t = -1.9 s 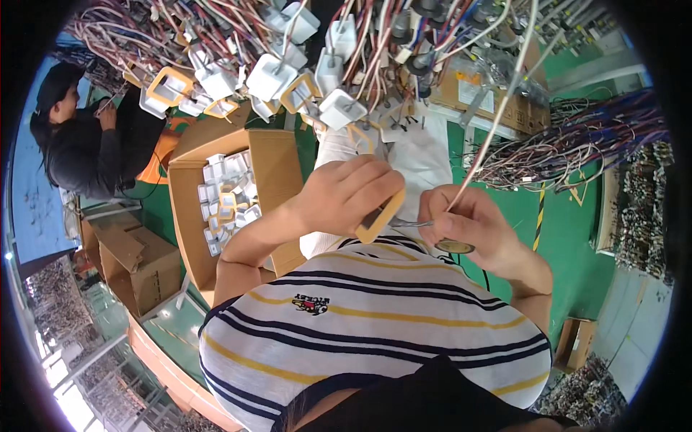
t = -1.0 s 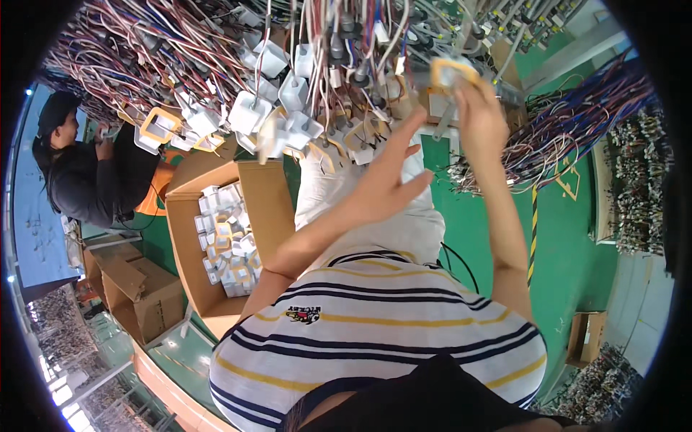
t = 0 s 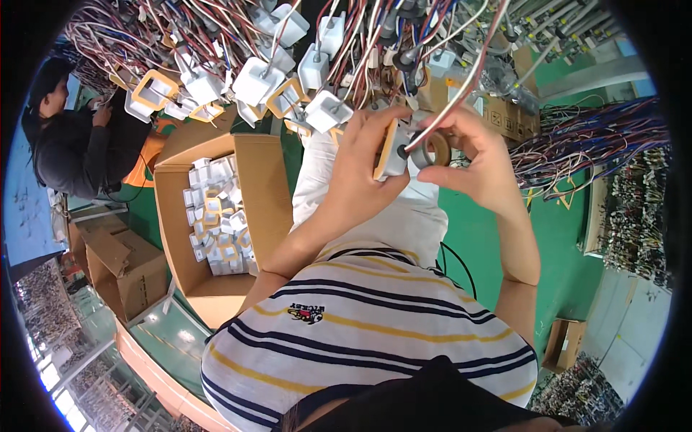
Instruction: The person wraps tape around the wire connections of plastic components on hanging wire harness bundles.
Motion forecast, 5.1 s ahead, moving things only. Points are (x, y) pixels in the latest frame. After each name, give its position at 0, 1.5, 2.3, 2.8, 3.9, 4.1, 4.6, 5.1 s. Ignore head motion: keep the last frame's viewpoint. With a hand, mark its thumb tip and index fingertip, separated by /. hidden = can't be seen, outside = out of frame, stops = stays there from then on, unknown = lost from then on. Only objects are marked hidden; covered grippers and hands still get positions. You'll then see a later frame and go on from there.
gray tape roll: (429, 149) (391, 132) (358, 134) (412, 140) (411, 132) (423, 145) (428, 123) (436, 146)
white wired housing with yellow rim: (394, 150) (383, 169) (371, 194) (377, 141) (407, 169) (400, 175) (414, 167) (417, 189)
left hand: (398, 168)/(405, 113) (390, 194)/(410, 181) (350, 192)/(410, 211) (393, 168)/(394, 144) (408, 193)/(417, 167) (401, 197)/(417, 170) (416, 189)/(417, 152) (415, 204)/(415, 173)
right hand: (422, 172)/(430, 122) (419, 147)/(398, 149) (394, 169)/(353, 108) (416, 167)/(394, 135) (427, 155)/(415, 97) (424, 186)/(391, 151) (409, 126)/(425, 104) (412, 157)/(417, 131)

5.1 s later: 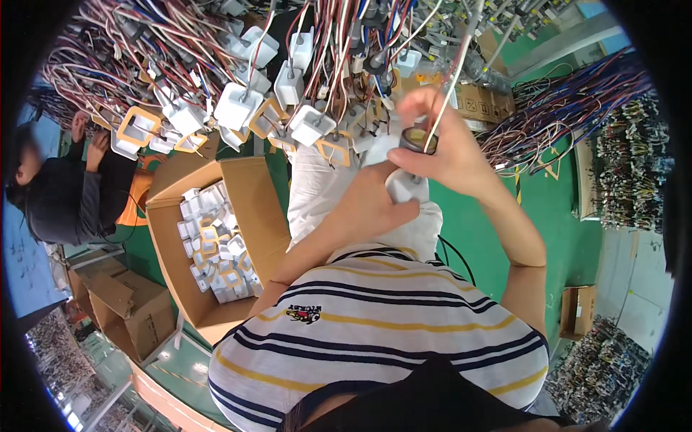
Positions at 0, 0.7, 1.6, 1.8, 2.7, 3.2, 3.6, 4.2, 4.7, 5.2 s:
gray tape roll: (417, 141) hidden hidden (441, 159) (418, 172) (373, 165) (382, 173) (352, 177) (390, 155) (356, 173)
white wired housing with yellow rim: (405, 186) (228, 155) hidden hidden hidden hidden hidden hidden hidden hidden
white wired housing with yellow rim: hidden hidden (387, 166) (384, 161) (393, 173) (402, 191) (391, 199) (369, 217) (366, 175) (369, 217)
left hand: (407, 200)/(401, 171) (255, 159)/(236, 125) (407, 188)/(390, 126) (409, 181)/(395, 137) (401, 188)/(389, 151) (399, 215)/(418, 179) (390, 206)/(368, 144) (344, 229)/(398, 235) (370, 197)/(375, 163) (348, 220)/(396, 239)
right hand: (396, 156)/(397, 131) (528, 109)/(514, 110) (419, 162)/(404, 168) (451, 135)/(428, 146) (420, 193)/(399, 162) (414, 159)/(396, 122) (415, 141)/(412, 128) (393, 183)/(371, 185) (403, 165)/(377, 161) (385, 173)/(368, 177)

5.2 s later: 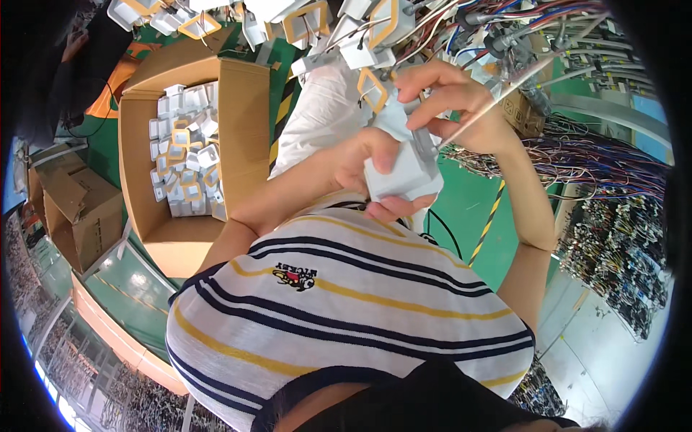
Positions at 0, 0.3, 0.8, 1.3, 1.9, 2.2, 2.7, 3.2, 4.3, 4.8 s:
gray tape roll: (400, 117) (388, 105) (442, 114) (427, 115) (392, 110) (441, 88) (425, 95) (433, 110) (416, 116) (443, 112)
white wired housing with yellow rim: (403, 171) (398, 152) (412, 104) (417, 154) (398, 164) (394, 120) (380, 86) (385, 119) (379, 117) (385, 123)
left hand: (382, 166)/(421, 206) (386, 163)/(426, 177) (409, 130)/(413, 94) (400, 162)/(447, 169) (362, 152)/(428, 206) (365, 142)/(423, 151) (388, 107)/(385, 60) (386, 150)/(401, 124) (384, 139)/(384, 96) (390, 154)/(399, 121)
right hand: (428, 130)/(416, 127) (430, 123)/(420, 121) (442, 140)/(438, 111) (443, 165)/(426, 94) (437, 142)/(403, 108) (440, 114)/(419, 92) (427, 124)/(418, 86) (418, 140)/(410, 101) (434, 143)/(429, 113) (421, 137)/(419, 110)

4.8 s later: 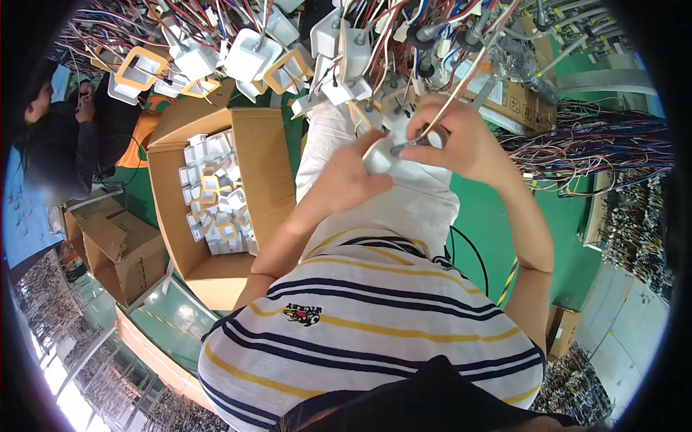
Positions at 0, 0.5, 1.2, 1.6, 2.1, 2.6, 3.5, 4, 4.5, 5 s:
gray tape roll: (432, 138) (418, 162) (439, 232) hidden hidden hidden (458, 225) (480, 208) (457, 160) (437, 170)
white wired housing with yellow rim: (385, 157) (407, 200) (355, 232) (276, 82) hidden hidden hidden hidden hidden hidden
white wired housing with yellow rim: hidden hidden hidden hidden hidden (409, 120) (438, 177) (435, 163) (407, 156) (402, 162)
left hand: (391, 189)/(398, 152) (409, 213)/(411, 179) (350, 253)/(377, 211) (261, 109)/(216, 72) (378, 56)/(386, 40) (428, 140)/(419, 88) (444, 212)/(437, 138) (444, 199)/(432, 138) (413, 177)/(415, 129) (408, 185)/(409, 141)
right hand: (414, 169)/(409, 141) (397, 168)/(396, 126) (412, 253)/(418, 247) (456, 81)/(447, 81) (402, 84)/(407, 82) (454, 137)/(458, 133) (447, 202)/(454, 200) (510, 186)/(482, 183) (441, 184)/(455, 139) (439, 191)/(425, 154)

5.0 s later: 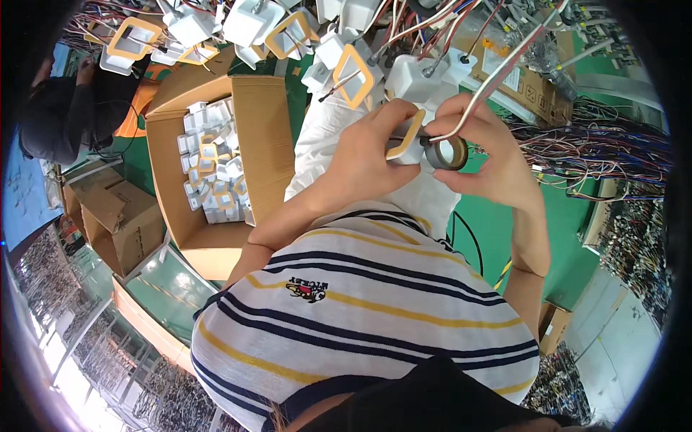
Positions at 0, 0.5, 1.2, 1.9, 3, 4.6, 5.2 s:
gray tape roll: (446, 151) (376, 123) (397, 136) (437, 129) hidden hidden hidden
white wired housing with yellow rim: (408, 138) (406, 152) (401, 188) (397, 121) (414, 178) hidden (453, 132)
left hand: (412, 163)/(417, 117) (410, 166)/(420, 137) (393, 200)/(423, 215) (405, 147)/(408, 128) (397, 166)/(424, 212) unknown
right hand: (445, 174)/(433, 132) (437, 169)/(433, 95) (432, 150)/(421, 156) (426, 154)/(418, 125) (438, 183)/(428, 151) (482, 143)/(478, 135) (487, 156)/(484, 144)

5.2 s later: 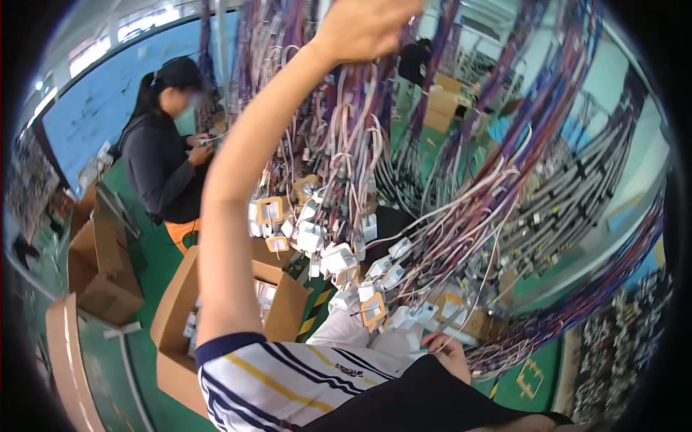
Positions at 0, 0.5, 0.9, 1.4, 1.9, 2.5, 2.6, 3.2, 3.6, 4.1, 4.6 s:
gray tape roll: hidden hidden hidden hidden hidden (393, 349) (392, 346) (391, 345) (387, 344) (380, 352) (379, 342)
white wired housing with yellow rim: (415, 346) (415, 353) (413, 350) (393, 338) (369, 349) (360, 363) (364, 360) (367, 349) (363, 338) (363, 334) (369, 368)
bundle of multicolored wire harnesses: (319, 119) (304, 123) (306, 118) (328, 130) (328, 130) hidden hidden hidden hidden hidden hidden
left hand: (387, 26)/(388, 3) (381, 85)/(388, 79) (410, 93)/(419, 83) (438, 160)/(444, 147) (373, 368)/(374, 330) (366, 366)/(372, 366) (365, 369)/(370, 370) (371, 344)/(372, 333) (369, 355)/(369, 322) (373, 348)/(366, 321) (356, 363)/(392, 375)
right hand: (434, 358)/(432, 351) (431, 354)/(429, 347) (430, 354)/(428, 347) (410, 347)/(410, 341) (385, 343)/(383, 339) (382, 355)/(378, 349) (386, 354)/(379, 348) (380, 347)/(382, 338) (377, 345)/(379, 337) (370, 357)/(375, 340) (387, 360)/(375, 328)

